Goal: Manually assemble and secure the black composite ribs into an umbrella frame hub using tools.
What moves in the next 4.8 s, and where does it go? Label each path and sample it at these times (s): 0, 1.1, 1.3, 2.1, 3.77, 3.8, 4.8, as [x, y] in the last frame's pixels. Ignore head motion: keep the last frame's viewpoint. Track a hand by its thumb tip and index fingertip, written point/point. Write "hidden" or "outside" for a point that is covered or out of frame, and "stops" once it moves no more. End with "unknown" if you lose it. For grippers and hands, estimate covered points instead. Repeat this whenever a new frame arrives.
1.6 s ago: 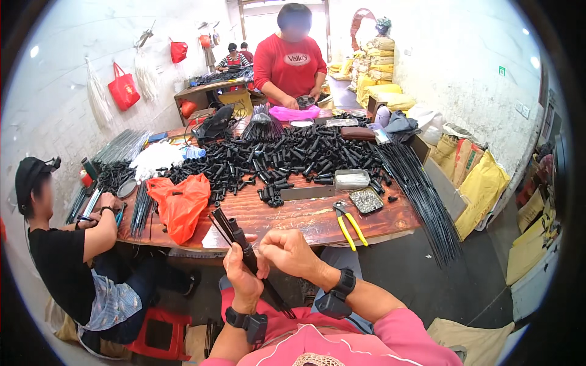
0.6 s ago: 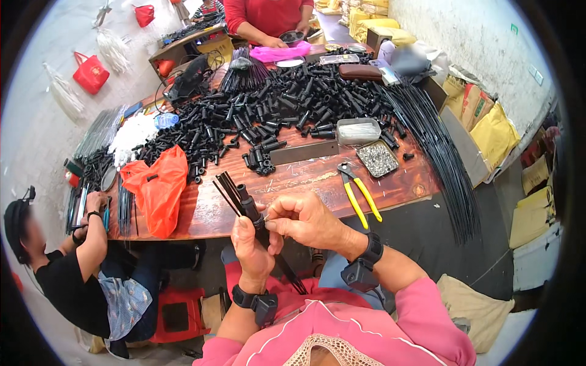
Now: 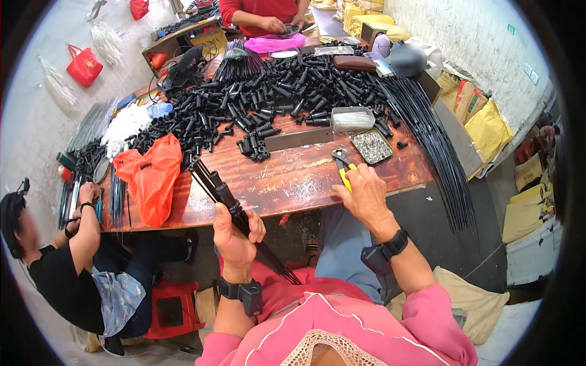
black umbrella rib bundle with hub: [242, 222] [242, 217] [243, 218] [251, 210] [277, 222] [278, 224] [268, 219]
yellow-handled cutting pliers: [346, 171] [342, 195] [295, 214] [287, 197] [328, 227] [330, 231] [323, 219]
left hand: [210, 205]/[246, 211] [194, 194]/[250, 181] [200, 193]/[257, 183] [209, 186]/[265, 178] [302, 221]/[294, 189] [302, 222]/[294, 191] [294, 223]/[291, 193]
right hand: [333, 190]/[345, 182] [337, 202]/[321, 200] [301, 222]/[288, 204] [296, 196]/[283, 175] [348, 257]/[336, 253] [349, 259]/[335, 258] [340, 248]/[336, 236]

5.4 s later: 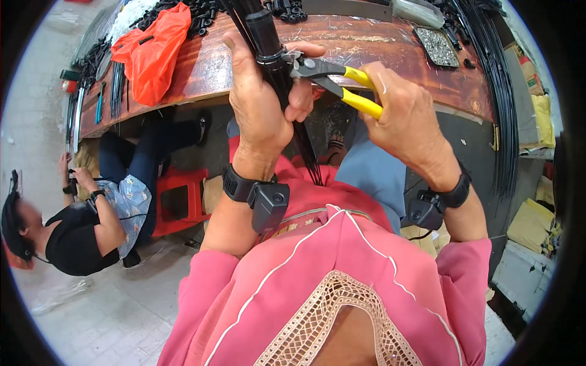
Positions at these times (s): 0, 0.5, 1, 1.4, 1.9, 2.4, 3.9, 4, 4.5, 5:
black umbrella rib bundle with hub: [280, 84] [288, 81] [259, 79] [247, 86] [253, 89] [244, 94] [254, 82] [258, 85] [273, 89] [279, 95]
yellow-handled cutting pliers: [353, 87] [362, 59] [348, 68] [310, 30] [309, 35] [325, 71] [338, 56] [349, 56] [366, 68] [373, 90]
left hand: [223, 38]/[321, 50] [229, 37]/[326, 51] [192, 53]/[275, 26] [180, 65]/[250, 26] [197, 70]/[261, 36] [191, 67]/[258, 32] [225, 73]/[276, 38] [250, 88]/[268, 31] [317, 100]/[312, 54] [326, 114]/[328, 73]
right hand: [364, 99]/[371, 82] [407, 65]/[393, 39] [335, 102]/[338, 83] [258, 71]/[261, 42] [261, 74]/[261, 42] [344, 89]/[331, 53] [360, 59]/[344, 33] [369, 77]/[344, 45] [409, 89]/[386, 44] [399, 123]/[399, 73]

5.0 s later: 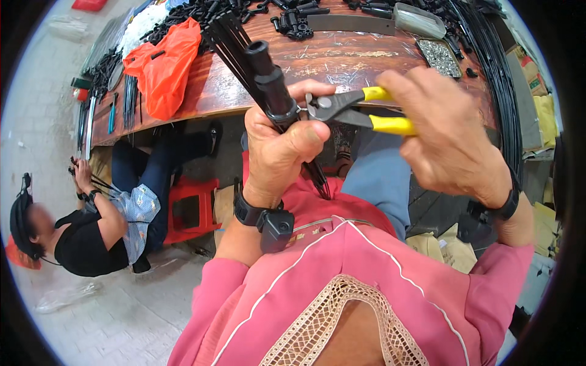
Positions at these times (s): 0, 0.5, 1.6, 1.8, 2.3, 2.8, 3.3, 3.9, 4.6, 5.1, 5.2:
black umbrella rib bundle with hub: [283, 117] [291, 108] [312, 115] [316, 113] [295, 99] [290, 97] [289, 93] [291, 86] [282, 99] [290, 90] [289, 91]
yellow-handled cutting pliers: [371, 108] [376, 112] [389, 129] [394, 128] [395, 108] [355, 90] [350, 89] [378, 75] [427, 47] [438, 42] [444, 38]
left hand: [324, 135]/[328, 93] [326, 123]/[331, 91] [251, 79]/[359, 95] [261, 79]/[360, 94] [240, 72]/[335, 68] [238, 62]/[322, 63] [236, 59]/[316, 63] [240, 52]/[306, 53] [229, 71]/[297, 83] [244, 61]/[308, 80] [242, 62]/[305, 80]
right hand: [397, 138]/[395, 90] [407, 152]/[389, 104] [414, 165]/[417, 178] [418, 165]/[418, 180] [410, 150]/[411, 154] [387, 110]/[365, 64] [381, 102]/[369, 55] [383, 85]/[391, 76] [439, 60]/[438, 58] [444, 55]/[441, 52] [445, 53]/[443, 50]

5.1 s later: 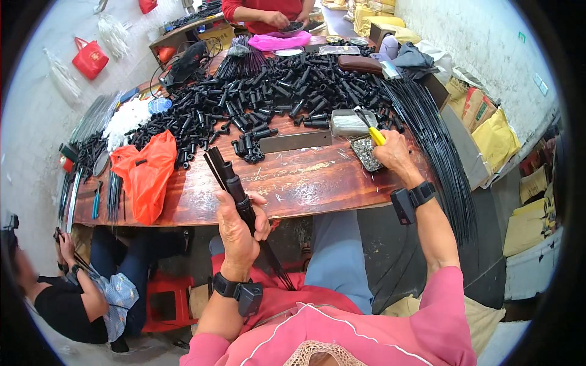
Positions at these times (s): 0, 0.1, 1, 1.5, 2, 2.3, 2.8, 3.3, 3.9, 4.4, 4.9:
black umbrella rib bundle with hub: [247, 214] [246, 215] [236, 214] [226, 234] [220, 229] [227, 226] [238, 222] [238, 222] [240, 224] stops
yellow-handled cutting pliers: [375, 134] [379, 128] [310, 156] [278, 184] [268, 183] [264, 173] [276, 176] [279, 176] [273, 174] [281, 171] [281, 168]
left hand: [212, 193]/[261, 204] [211, 194]/[259, 204] [244, 200]/[253, 193] [241, 219]/[243, 209] [226, 212]/[235, 198] [244, 214]/[245, 195] [197, 200]/[244, 178] [199, 199]/[248, 186] [202, 197]/[249, 190] [203, 196]/[253, 189] [205, 196]/[254, 187]
right hand: [380, 145]/[378, 143] [381, 143]/[380, 139] [272, 192]/[271, 172] [249, 213]/[247, 192] [241, 216]/[238, 193] [254, 215]/[245, 202] [247, 205]/[239, 192] [249, 205]/[240, 193] [251, 207]/[245, 193] [254, 202]/[249, 189] [255, 202]/[248, 185]

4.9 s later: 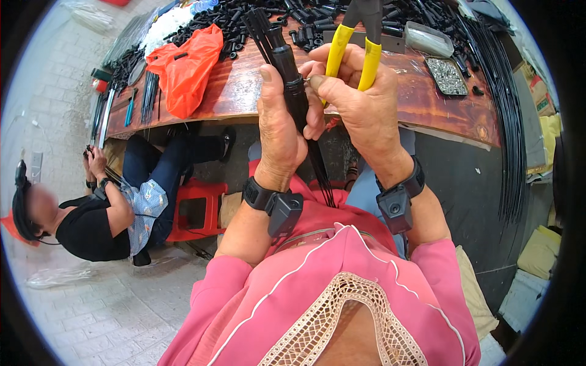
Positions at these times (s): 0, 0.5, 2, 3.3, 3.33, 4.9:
black umbrella rib bundle with hub: [299, 106] [302, 106] [285, 113] [291, 113] [291, 113] [281, 109]
yellow-handled cutting pliers: [357, 46] [361, 51] [364, 65] [355, 98] [357, 97] [339, 88]
left hand: [256, 69]/[317, 70] [260, 69]/[322, 71] [226, 81]/[313, 68] [237, 75]/[324, 82] [238, 75]/[324, 85] [229, 72]/[313, 73]
right hand: [320, 79]/[312, 60] [325, 85]/[320, 62] [344, 102]/[347, 98] [402, 111]/[369, 68] [405, 109]/[372, 67] [361, 84]/[370, 76]

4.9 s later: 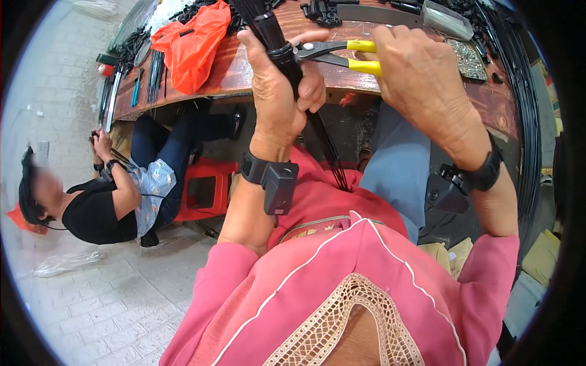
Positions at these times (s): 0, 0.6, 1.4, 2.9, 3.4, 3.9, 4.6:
black umbrella rib bundle with hub: [293, 77] [291, 64] [235, 86] [360, 103] [334, 76] [326, 96] [353, 70]
yellow-handled cutting pliers: [357, 56] [356, 51] [431, 64] stops
left hand: [235, 37]/[328, 40] [233, 35]/[322, 28] [217, 30]/[225, 25] [296, 100]/[311, 92] [331, 5]/outside [327, 1]/outside outside
right hand: [381, 54]/[390, 46] [380, 64]/[384, 47] [362, 150]/[366, 149] [337, 158]/[345, 152] [322, 138]/[337, 138] [319, 165]/[337, 151] outside

